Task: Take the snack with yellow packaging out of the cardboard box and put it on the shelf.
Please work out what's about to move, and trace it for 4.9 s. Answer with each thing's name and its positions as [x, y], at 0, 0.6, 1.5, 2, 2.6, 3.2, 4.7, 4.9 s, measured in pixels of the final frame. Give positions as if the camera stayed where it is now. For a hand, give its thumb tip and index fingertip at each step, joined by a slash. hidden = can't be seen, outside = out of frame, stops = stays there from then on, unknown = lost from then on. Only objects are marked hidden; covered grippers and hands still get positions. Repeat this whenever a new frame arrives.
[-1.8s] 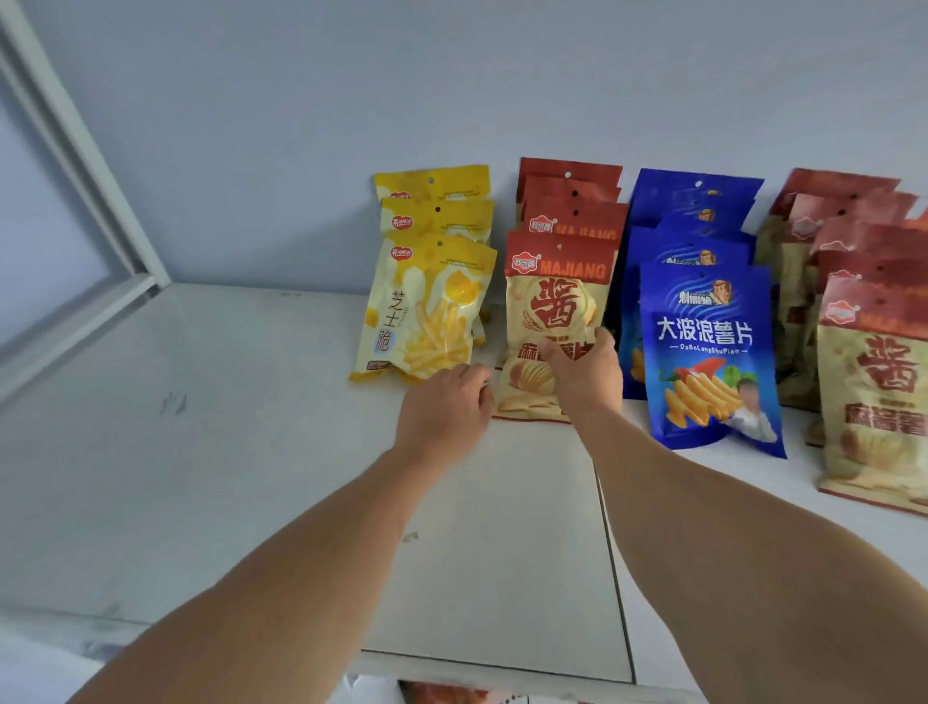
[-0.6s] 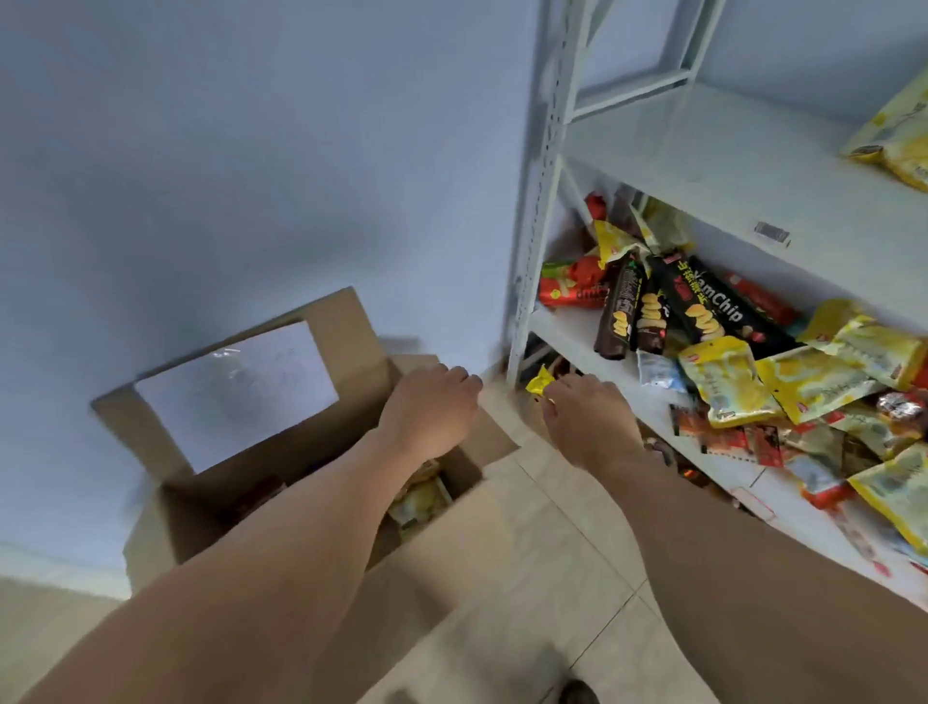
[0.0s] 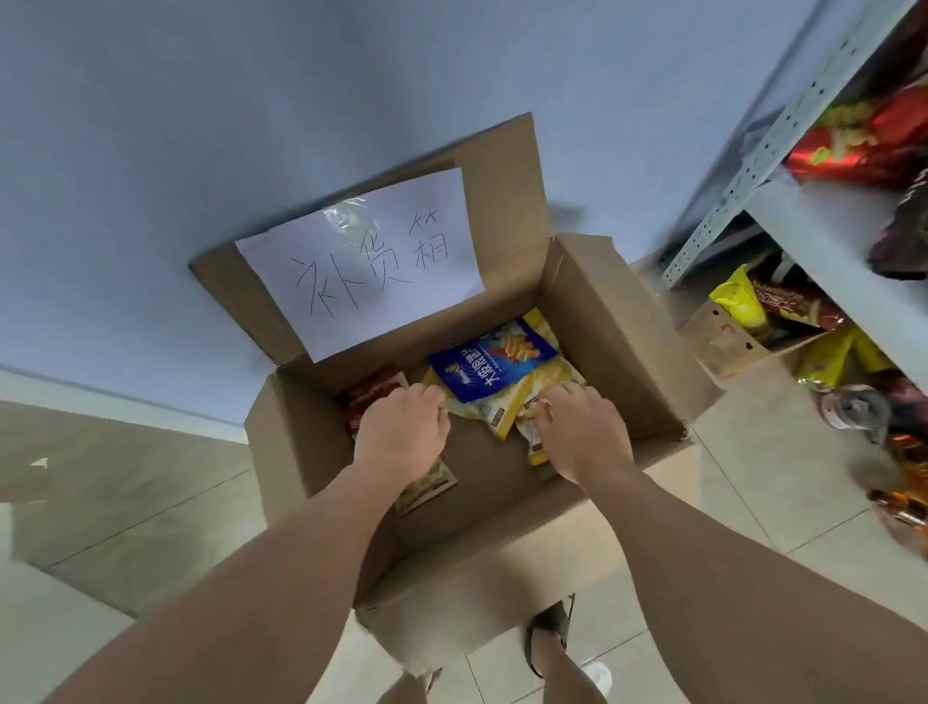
red and beige Majiang chip bag: [423, 482] [398, 440] [412, 472] [423, 468] [536, 639] hidden hidden hidden
red and beige Majiang chip bag: [374, 389] [374, 389] [381, 400] [429, 383] [854, 545] hidden hidden hidden
left hand: [445, 399]/[442, 392] [407, 436]/[384, 448] [413, 464]/[401, 472] [429, 463]/[420, 463] [563, 586]/[569, 523] unknown
right hand: [539, 392]/[540, 399] [430, 411]/[446, 408] [390, 398]/[404, 411] [434, 392]/[437, 413] [823, 461]/[773, 458] unknown

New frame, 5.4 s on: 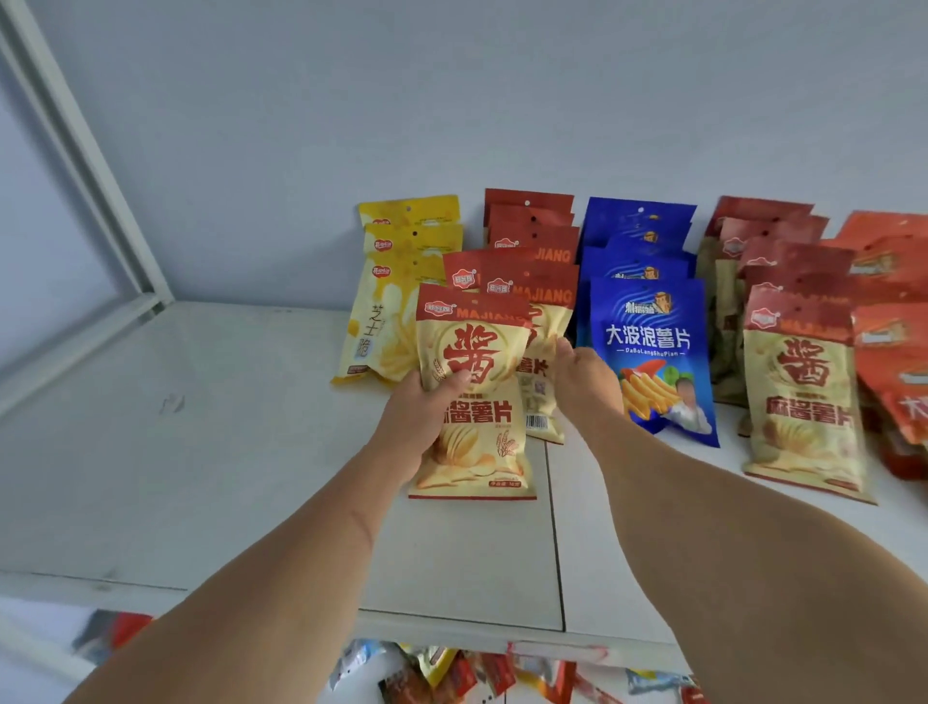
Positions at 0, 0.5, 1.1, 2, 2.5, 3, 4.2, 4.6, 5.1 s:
red and beige Majiang chip bag: [473, 392] [509, 372] [509, 370] [507, 353] stops
red and beige Majiang chip bag: [541, 345] [529, 276] stops
left hand: [473, 370]/[464, 366] [520, 343]/[491, 351] [480, 359]/[447, 364] unknown
right hand: [560, 342]/[564, 364] [562, 431]/[575, 446] [556, 455]/[574, 455] outside unknown

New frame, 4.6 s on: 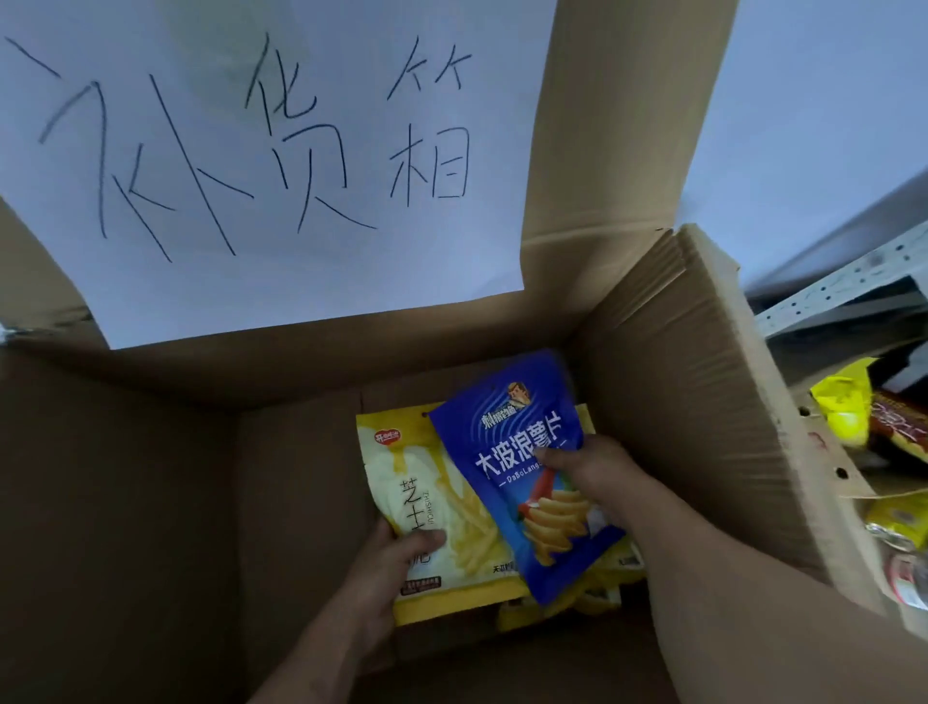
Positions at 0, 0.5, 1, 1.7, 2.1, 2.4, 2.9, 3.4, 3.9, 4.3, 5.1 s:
blue wavy chip bag: [528, 472] [854, 630] hidden hidden hidden hidden hidden hidden hidden hidden hidden
yellow cheese crisp bag: [442, 511] outside hidden hidden hidden hidden hidden hidden hidden hidden hidden
left hand: [449, 542]/[432, 512] outside unknown
right hand: [530, 452]/[548, 456] outside/[921, 659] unknown

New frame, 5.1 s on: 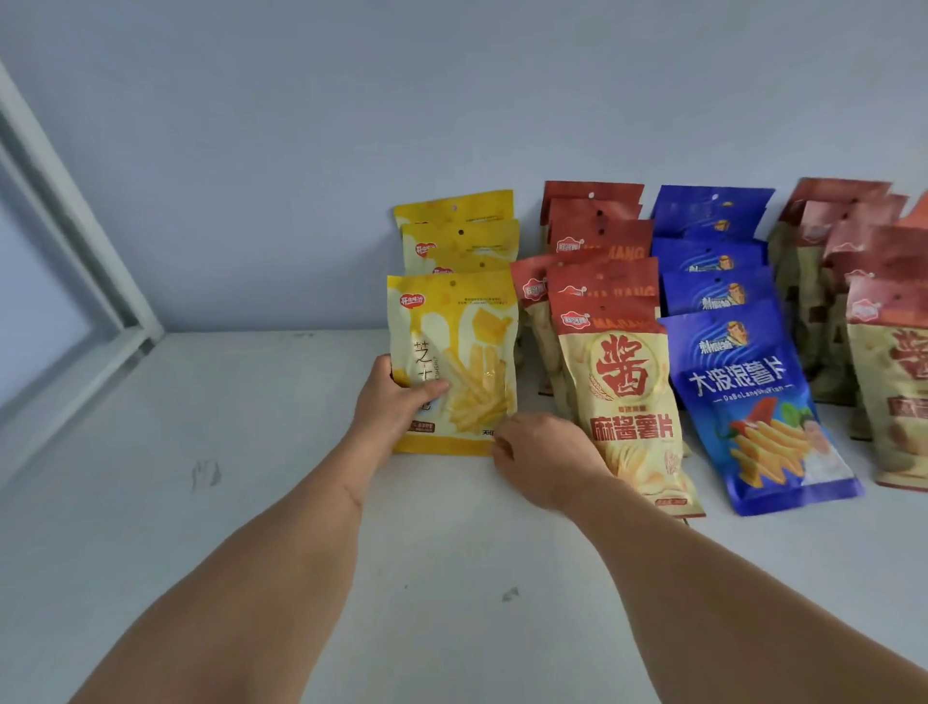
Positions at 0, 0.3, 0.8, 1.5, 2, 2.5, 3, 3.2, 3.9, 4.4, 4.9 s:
yellow cheese crisp bag: [452, 363] [449, 364] [491, 557] stops
left hand: [449, 384]/[418, 366] [412, 387]/[359, 368] outside unknown
right hand: [498, 437]/[508, 451] [494, 432]/[502, 443] [423, 648]/[417, 626] unknown

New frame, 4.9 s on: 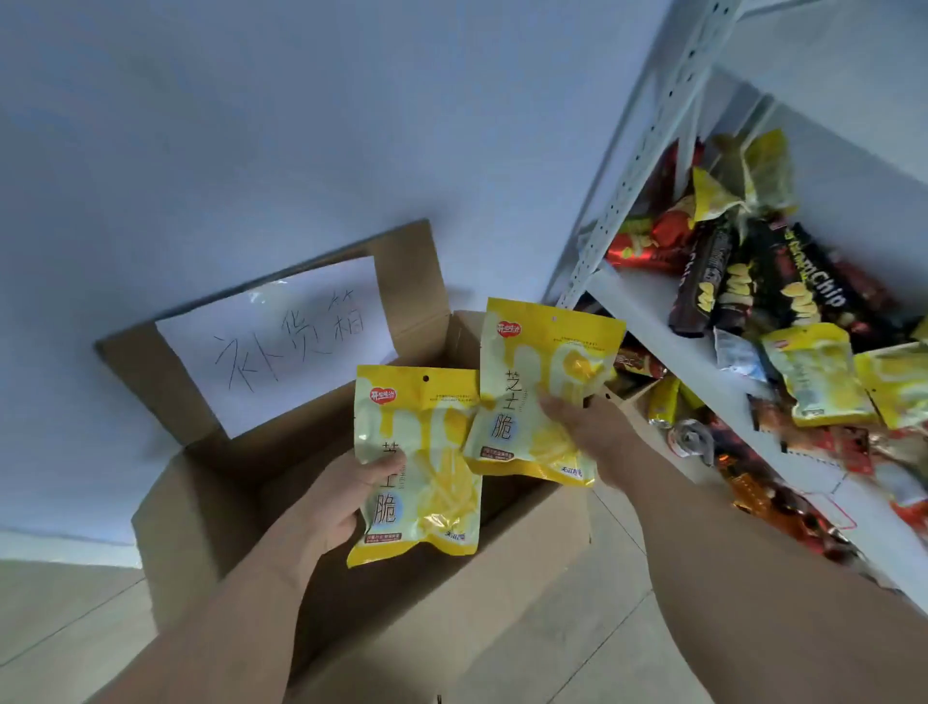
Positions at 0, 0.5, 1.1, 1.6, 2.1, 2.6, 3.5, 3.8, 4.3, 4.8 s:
yellow cheese crisp bag: [541, 392] outside outside outside outside outside outside outside outside outside
yellow cheese crisp bag: [416, 463] [668, 582] [918, 438] outside outside outside outside outside outside outside
left hand: [407, 459]/[410, 452] [740, 652]/[715, 598] outside outside outside outside outside outside outside outside
right hand: [535, 395]/[542, 391] outside outside outside outside outside outside outside outside outside

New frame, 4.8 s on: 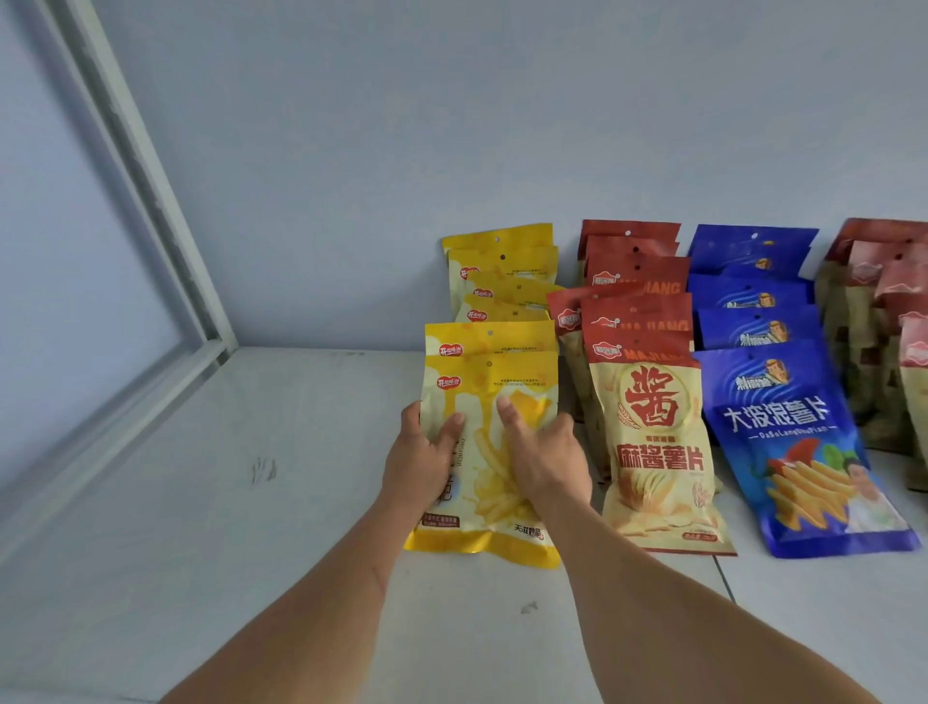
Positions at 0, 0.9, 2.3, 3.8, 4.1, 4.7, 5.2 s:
red and beige Majiang chip bag: [568, 325] [568, 325] [568, 325] [568, 325] [568, 325] [568, 325] [632, 289]
red and beige Majiang chip bag: [655, 438] [655, 438] [655, 438] [655, 438] [655, 438] [652, 454] [646, 458]
yellow cheese crisp bag: [490, 340] [479, 344] [467, 323] stops
yellow cheese crisp bag: [487, 457] [491, 478] [476, 441] [475, 420] [452, 416] stops
left hand: [461, 409]/[435, 404] [432, 319]/[458, 341] [485, 445]/[503, 409] [520, 456]/[503, 395] [604, 418]/[559, 375] [602, 299]/[582, 334] [615, 285]/[633, 318]
right hand: [505, 395]/[541, 426] [513, 323]/[530, 353] [475, 286]/[503, 263] [539, 356]/[548, 344] [659, 416]/[686, 392] [701, 334]/[721, 339] [709, 302]/[682, 329]

